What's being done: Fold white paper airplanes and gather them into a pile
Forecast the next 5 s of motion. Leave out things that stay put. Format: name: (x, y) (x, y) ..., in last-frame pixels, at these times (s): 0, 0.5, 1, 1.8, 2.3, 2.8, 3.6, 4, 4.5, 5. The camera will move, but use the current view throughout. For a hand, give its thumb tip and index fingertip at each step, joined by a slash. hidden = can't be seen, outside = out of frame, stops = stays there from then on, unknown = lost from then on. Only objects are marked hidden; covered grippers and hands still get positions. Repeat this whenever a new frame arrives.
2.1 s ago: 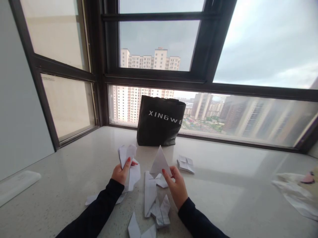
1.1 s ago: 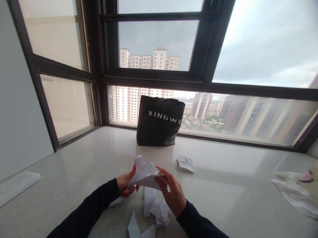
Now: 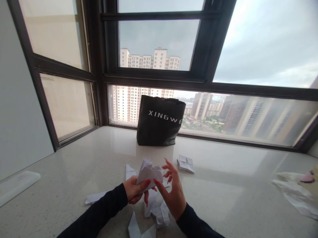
bunch of white folded paper triangles: (150, 172) (150, 177) (148, 181) (164, 210) (168, 213) (193, 181) stops
white folded paper triangle: (146, 177) (147, 181) (146, 185) hidden hidden hidden hidden hidden hidden hidden
long white folded paper airplane: (149, 204) (149, 204) (149, 204) (149, 204) (149, 204) (149, 204) (149, 204) (149, 204) (147, 194) (150, 186)
left hand: (150, 180)/(155, 192) (154, 184)/(157, 210) (154, 202)/(156, 224) (164, 236)/(166, 237) (184, 235)/outside (161, 188)/(164, 210) (149, 174)/(154, 203) (141, 166)/(144, 169) (145, 182)/(146, 180) (153, 181)/(149, 172)
right hand: (157, 180)/(164, 164) (156, 183)/(155, 179) (159, 195)/(147, 187) (163, 215)/(162, 211) (171, 221)/(167, 224) (196, 180)/(204, 191) (197, 178)/(203, 177) (176, 191)/(177, 187) (157, 191)/(158, 194) (157, 199)/(148, 185)

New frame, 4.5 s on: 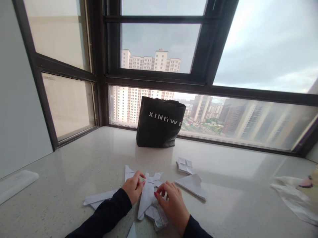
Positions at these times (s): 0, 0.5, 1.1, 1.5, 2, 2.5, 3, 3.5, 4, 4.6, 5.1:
long white folded paper airplane: (146, 196) (150, 188) (152, 178) (148, 183) (145, 194) (150, 189) (151, 191) (150, 198) (151, 194) (149, 195) (146, 193)
long white folded paper airplane: (129, 174) (129, 174) (129, 174) (130, 189) (153, 182) (146, 181) (152, 186) hidden hidden hidden (142, 187)
long white folded paper airplane: (100, 199) (100, 199) (100, 199) (100, 199) (100, 199) (100, 199) (100, 199) (100, 199) (100, 199) (100, 199) (109, 185)
left hand: (144, 184)/(146, 182) (152, 183)/(148, 174) (141, 166)/(143, 168) (132, 183)/(126, 166) (148, 182)/(151, 176) (137, 163)/(145, 172) (144, 192)/(149, 186) (146, 186)/(145, 192) (147, 188)/(144, 193) (144, 184)/(139, 188) (115, 185)/(110, 180)
right hand: (156, 193)/(157, 196) (156, 201)/(147, 186) (159, 188)/(159, 194) (160, 185)/(160, 192) (157, 194)/(157, 192) (161, 188)/(159, 184) (160, 191)/(158, 184) (155, 197)/(156, 184) (157, 193)/(159, 195) stops

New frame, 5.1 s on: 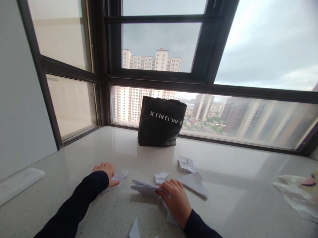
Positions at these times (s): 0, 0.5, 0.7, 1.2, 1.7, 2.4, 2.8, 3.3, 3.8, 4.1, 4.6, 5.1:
long white folded paper airplane: (148, 190) (154, 194) (151, 190) (152, 188) (157, 187) (199, 208) (196, 203) (195, 203) (204, 205) stops
long white folded paper airplane: (112, 182) (155, 188) (151, 185) hidden hidden hidden hidden hidden hidden hidden hidden hidden
white butterfly-shaped folded paper: (169, 214) (169, 214) (169, 214) (169, 214) (169, 214) (169, 214) (170, 213) (159, 213) (160, 203) (152, 194) (167, 197) (168, 194)
white butterfly-shaped folded paper: (135, 231) (135, 231) (135, 231) (135, 231) (135, 231) (135, 231) (135, 231) (135, 231) (135, 231) (135, 231) (135, 231) (147, 231)
left hand: (118, 183)/(113, 178) (151, 190)/(155, 192) (151, 196)/(149, 185) (149, 193)/(143, 188) (148, 190)/(143, 189) (157, 193)/(158, 189) (169, 236)/(180, 218) (164, 214)/(155, 198) (165, 212)/(157, 202) (155, 191)/(150, 185) (151, 211)/(149, 195) outside/(139, 227)
right hand: (158, 191)/(159, 194) (155, 194)/(153, 194) (156, 192)/(157, 195) (159, 189)/(154, 184) (160, 188)/(158, 183) (210, 205)/(210, 211) (206, 202)/(208, 206) (208, 202)/(215, 201) (167, 211)/(169, 191) (167, 206)/(168, 194) (170, 202)/(174, 207) (172, 201)/(176, 207)

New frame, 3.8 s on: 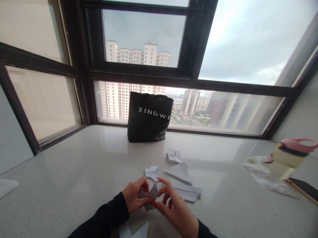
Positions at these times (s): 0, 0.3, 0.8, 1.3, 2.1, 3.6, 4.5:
white butterfly-shaped folded paper: (149, 196) (141, 189) (155, 190) (156, 187) (156, 199) (156, 199) (159, 208)
white butterfly-shaped folded paper: (133, 232) (133, 232) (133, 232) (137, 223) (147, 199) (149, 197) (151, 205)
white butterfly-shaped folded paper: (152, 173) (152, 173) (152, 173) (152, 173) (152, 173) (141, 174) (136, 185)
left hand: (154, 203)/(147, 195) (144, 185)/(139, 180) (141, 204)/(139, 190) outside/(129, 221) (150, 199)/(149, 187) (137, 182)/(141, 175) (134, 187)/(132, 173)
right hand: (155, 202)/(157, 183) (156, 197)/(157, 186) (159, 193)/(162, 198) (160, 192)/(164, 197) (155, 203)/(157, 208) (153, 209)/(154, 203) (161, 204)/(163, 208)

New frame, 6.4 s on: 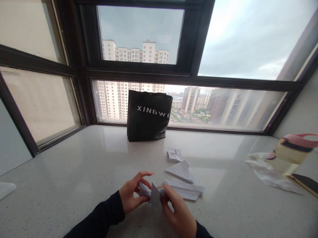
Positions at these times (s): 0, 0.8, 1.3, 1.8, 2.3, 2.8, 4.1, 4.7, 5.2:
white butterfly-shaped folded paper: (154, 195) (154, 193) (153, 196) (155, 192) (153, 194) (154, 196) (154, 194) (154, 196) (164, 208)
left hand: (151, 201)/(152, 176) (155, 196)/(152, 175) (156, 198)/(154, 194) (158, 200)/(157, 190) (149, 206)/(154, 181) (148, 210)/(154, 194) (153, 206)/(151, 199) (151, 204)/(149, 206) (161, 219)/(161, 215)
right hand: (166, 204)/(157, 201) (161, 195)/(157, 187) (161, 197)/(160, 196) (158, 195)/(158, 193) (160, 196)/(158, 195) (161, 203)/(155, 191) (161, 203)/(156, 197) (160, 203)/(158, 200) (172, 223)/(175, 215)

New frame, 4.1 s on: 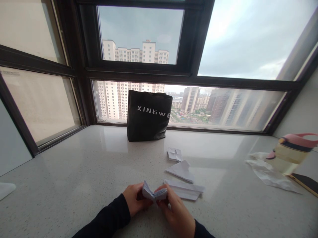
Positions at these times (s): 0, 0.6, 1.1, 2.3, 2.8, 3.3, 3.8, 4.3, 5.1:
white butterfly-shaped folded paper: (154, 194) (154, 196) (164, 208) (192, 218) (194, 220) (193, 216) stops
left hand: (153, 205)/(151, 199) (151, 204)/(150, 206) (161, 219)/(161, 215) (191, 234)/(194, 230) (186, 237)/(192, 216) (147, 185)/(142, 195) (140, 188)/(136, 197) stops
right hand: (161, 203)/(156, 197) (160, 203)/(158, 200) (172, 223)/(175, 215) (203, 228)/(209, 220) unknown

